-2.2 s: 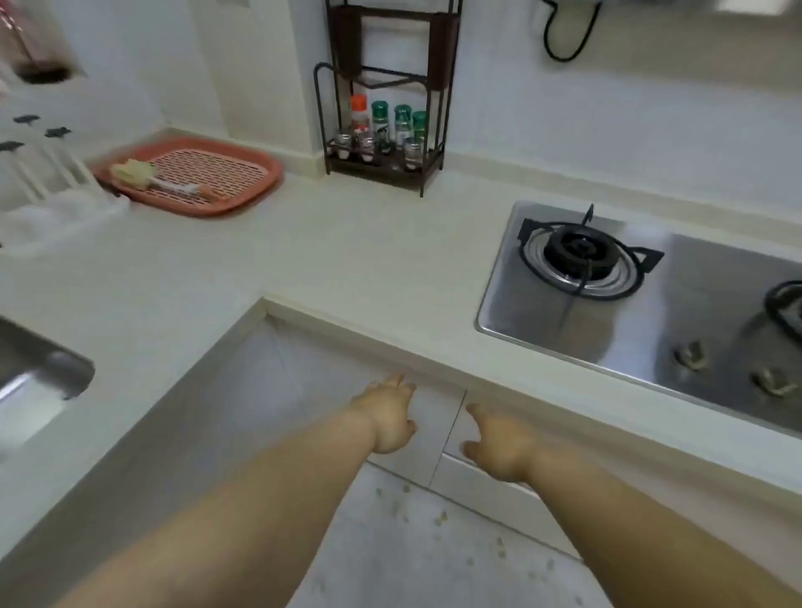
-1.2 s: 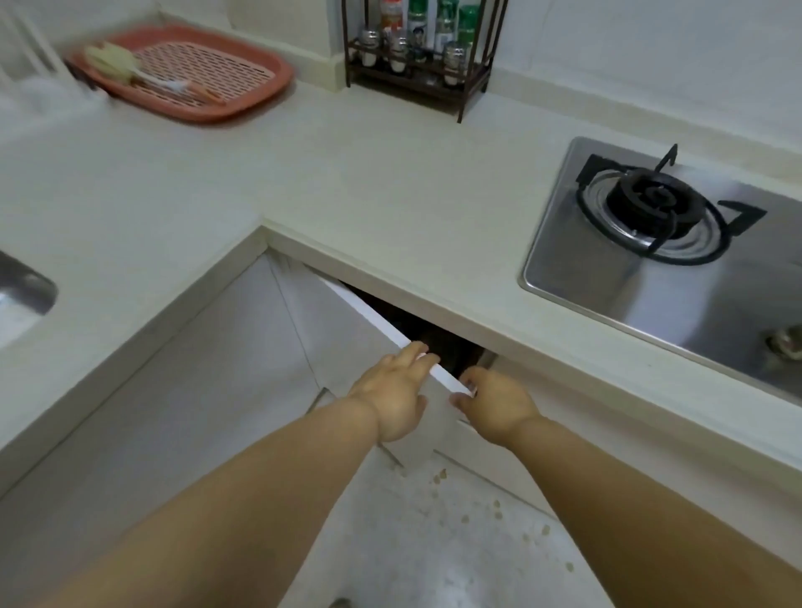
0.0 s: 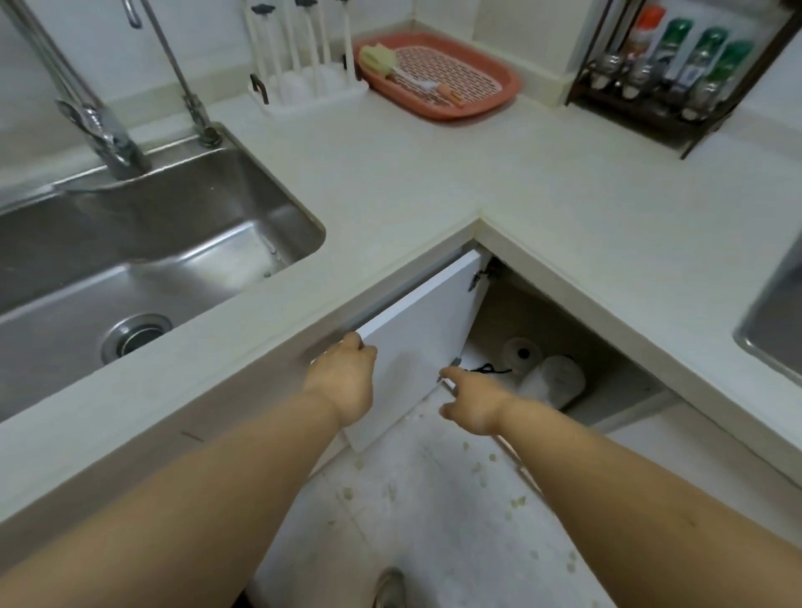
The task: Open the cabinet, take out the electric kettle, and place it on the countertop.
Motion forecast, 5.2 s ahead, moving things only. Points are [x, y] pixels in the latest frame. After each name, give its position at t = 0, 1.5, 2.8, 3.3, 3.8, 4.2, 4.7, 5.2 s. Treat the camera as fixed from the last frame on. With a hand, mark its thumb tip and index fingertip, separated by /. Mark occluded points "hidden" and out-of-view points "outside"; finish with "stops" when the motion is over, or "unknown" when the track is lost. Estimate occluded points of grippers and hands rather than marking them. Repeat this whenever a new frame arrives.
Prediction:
white electric kettle: [551, 382] [551, 388] [523, 343] [646, 248] [672, 178] [659, 131] [645, 125] [645, 115]
left hand: [357, 374]/[362, 360] [493, 396]/[493, 388] [504, 307]/[517, 277] [695, 189]/[678, 143] [697, 112]/[689, 80] [682, 59]/[679, 34] [658, 66]/[653, 35] [670, 142]/[655, 136]
right hand: [440, 405]/[440, 367] [534, 395]/[544, 398] [667, 367]/[649, 366] outside outside [778, 119]/[777, 105] [760, 95]/[763, 91] [744, 171]/[736, 172]

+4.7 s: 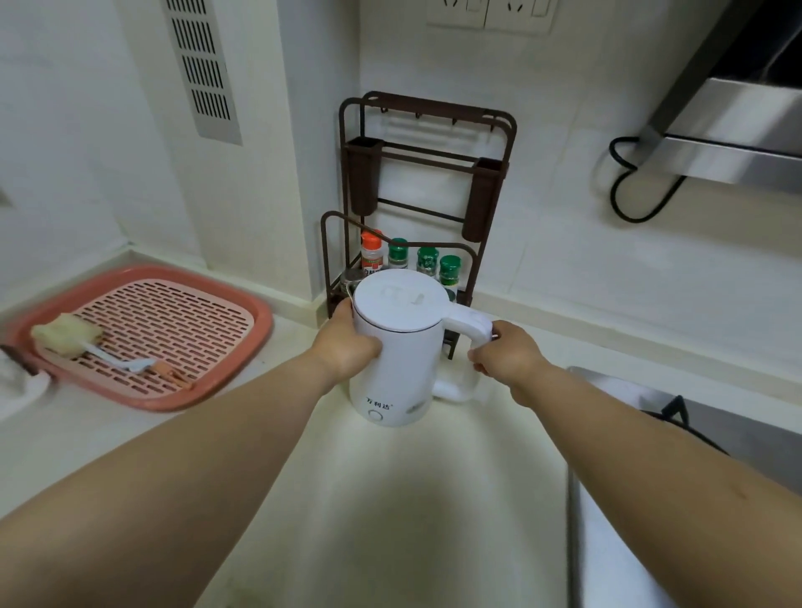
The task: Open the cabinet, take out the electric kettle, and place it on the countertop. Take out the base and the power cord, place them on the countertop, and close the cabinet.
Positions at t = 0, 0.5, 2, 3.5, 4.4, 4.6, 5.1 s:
round white kettle base: [396, 565] [396, 565] [396, 565] outside outside outside [514, 471]
black power cord with plug: [364, 607] [364, 607] [366, 596] outside outside outside [408, 478]
left hand: [374, 344]/[361, 301] [403, 500]/[390, 466] outside/[357, 599] outside outside outside [390, 480]/[388, 466]
right hand: [472, 354]/[474, 340] [487, 511]/[481, 511] outside outside outside outside [525, 509]/[523, 493]

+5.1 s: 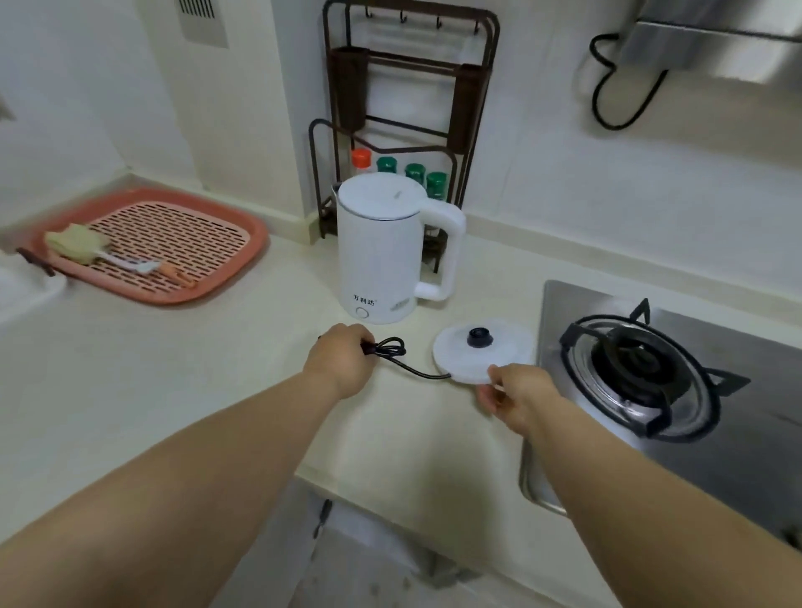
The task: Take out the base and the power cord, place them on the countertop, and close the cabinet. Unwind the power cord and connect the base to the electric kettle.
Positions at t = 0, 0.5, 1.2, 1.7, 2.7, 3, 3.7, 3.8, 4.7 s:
white cabinet door: [276, 552] [276, 552] [276, 552] [260, 556] [377, 567] [387, 553] outside outside hidden
left hand: [372, 351]/[371, 344] [365, 356]/[368, 329] outside outside [380, 605]/[384, 566] [400, 569]/[400, 521] [420, 601]/[412, 562] [425, 575]/[417, 548] [372, 344]/[375, 321]
right hand: [488, 376]/[489, 367] [492, 393]/[488, 385] outside outside outside [477, 557]/[482, 589] [443, 606]/outside [473, 573]/[462, 575] [436, 353]/[431, 339]

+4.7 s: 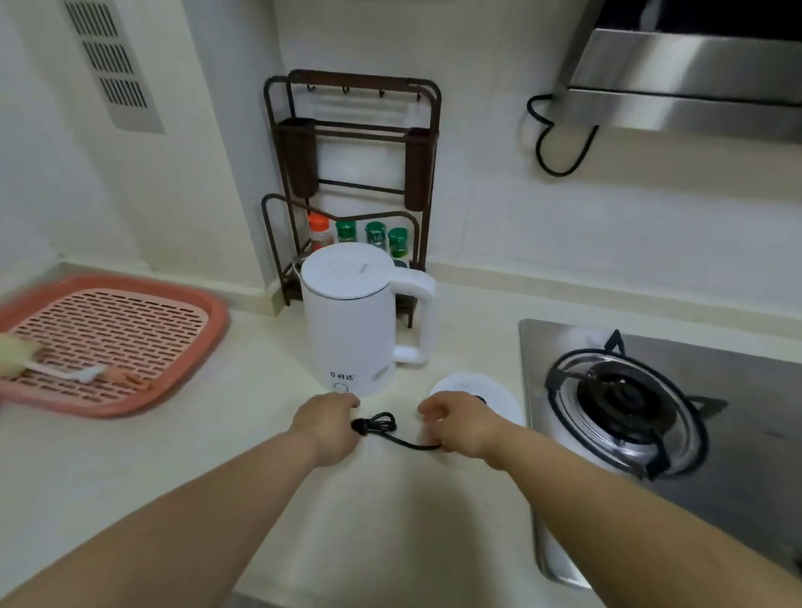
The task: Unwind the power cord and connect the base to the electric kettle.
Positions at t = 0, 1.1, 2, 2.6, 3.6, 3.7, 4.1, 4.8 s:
black power cord with plug: [377, 426] [365, 391] [342, 384] [345, 373] [316, 375] [309, 372] [331, 373] [373, 421]
black cable tie strap: [363, 426] [369, 398] [359, 400] [363, 396] [264, 387] [253, 382] [276, 374] [276, 374]
left hand: [356, 427]/[356, 397] [368, 395]/[380, 378] [329, 405]/[333, 404] [340, 397]/[361, 377] [263, 397]/[260, 387] [262, 399]/[244, 375] [354, 417]/[361, 380] [331, 377]/[309, 360]
right hand: [426, 430]/[418, 411] [376, 400]/[366, 407] [373, 407]/[371, 390] [374, 407]/[355, 394] [359, 408]/[350, 398] [344, 400]/[346, 394] [366, 417]/[349, 390] [437, 373]/[437, 357]

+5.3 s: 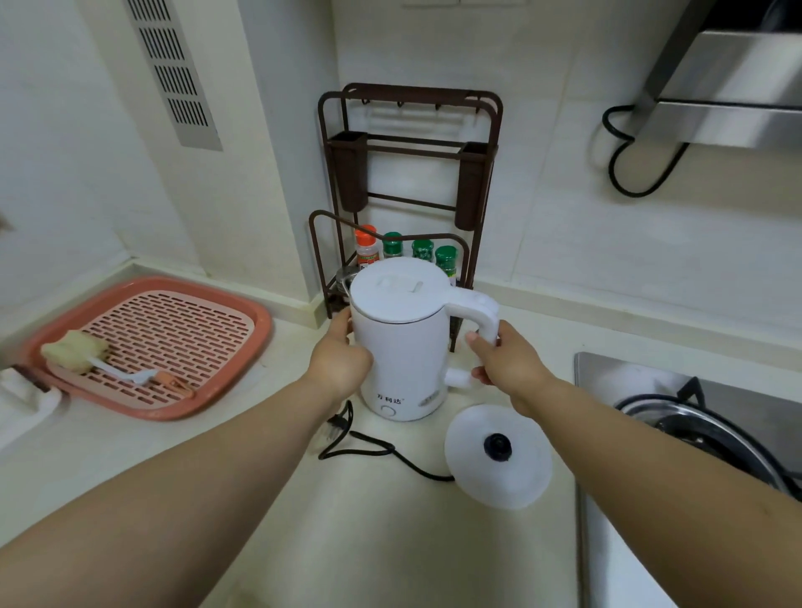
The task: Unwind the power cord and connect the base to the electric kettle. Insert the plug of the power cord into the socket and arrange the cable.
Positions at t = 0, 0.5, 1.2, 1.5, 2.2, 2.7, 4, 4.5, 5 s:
white electric kettle: [402, 338] [503, 382] [524, 421] [528, 423] [548, 318] [555, 289] stops
black power cord with plug: [363, 445] [363, 445] [363, 445] [363, 445] [363, 445] [363, 445] [438, 347] [508, 240] [538, 228]
left hand: [359, 359]/[353, 302] [459, 367]/[459, 322] [471, 414]/[470, 360] [478, 466]/[466, 374] [506, 347]/[504, 295] [516, 317]/[512, 269] [417, 345]/[409, 365] [484, 200]/[478, 234] [501, 230]/[504, 219]
right hand: [470, 328]/[474, 330] [593, 359]/[589, 375] [615, 410]/[607, 405] [616, 423]/[613, 414] [616, 338]/[615, 346] [618, 299]/[620, 308] [476, 378]/[472, 380] [508, 285]/[511, 294] [614, 276]/[628, 251]

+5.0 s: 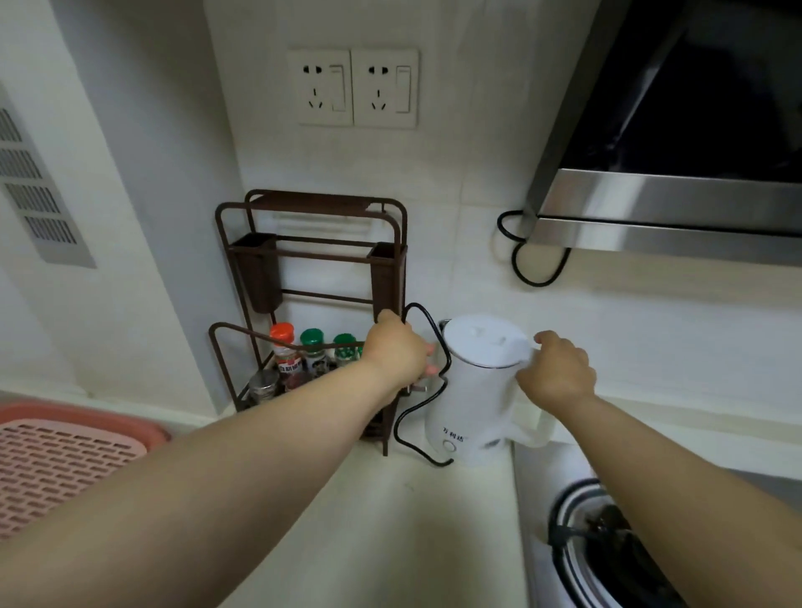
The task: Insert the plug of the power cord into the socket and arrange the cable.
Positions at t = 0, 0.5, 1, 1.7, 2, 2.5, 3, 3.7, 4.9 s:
black power cord with plug: [439, 364] [459, 363] [457, 329] [432, 279] [417, 241] [401, 210] [389, 204] [381, 197] [373, 194]
left hand: [414, 339]/[416, 328] [428, 348]/[422, 315] [429, 291]/[417, 257] [426, 213]/[437, 209] [435, 200]/[428, 196] [401, 176]/[383, 172] [382, 156]/[364, 166] [390, 121]/[377, 132] [381, 98]/[372, 110]
right hand: [530, 371]/[539, 343] [548, 373]/[548, 369] [560, 383]/[549, 374] [464, 290]/[473, 269] [434, 260]/[434, 265] [432, 233]/[427, 228] [435, 184]/[428, 191] [415, 154]/[408, 158] [374, 149]/[371, 151]

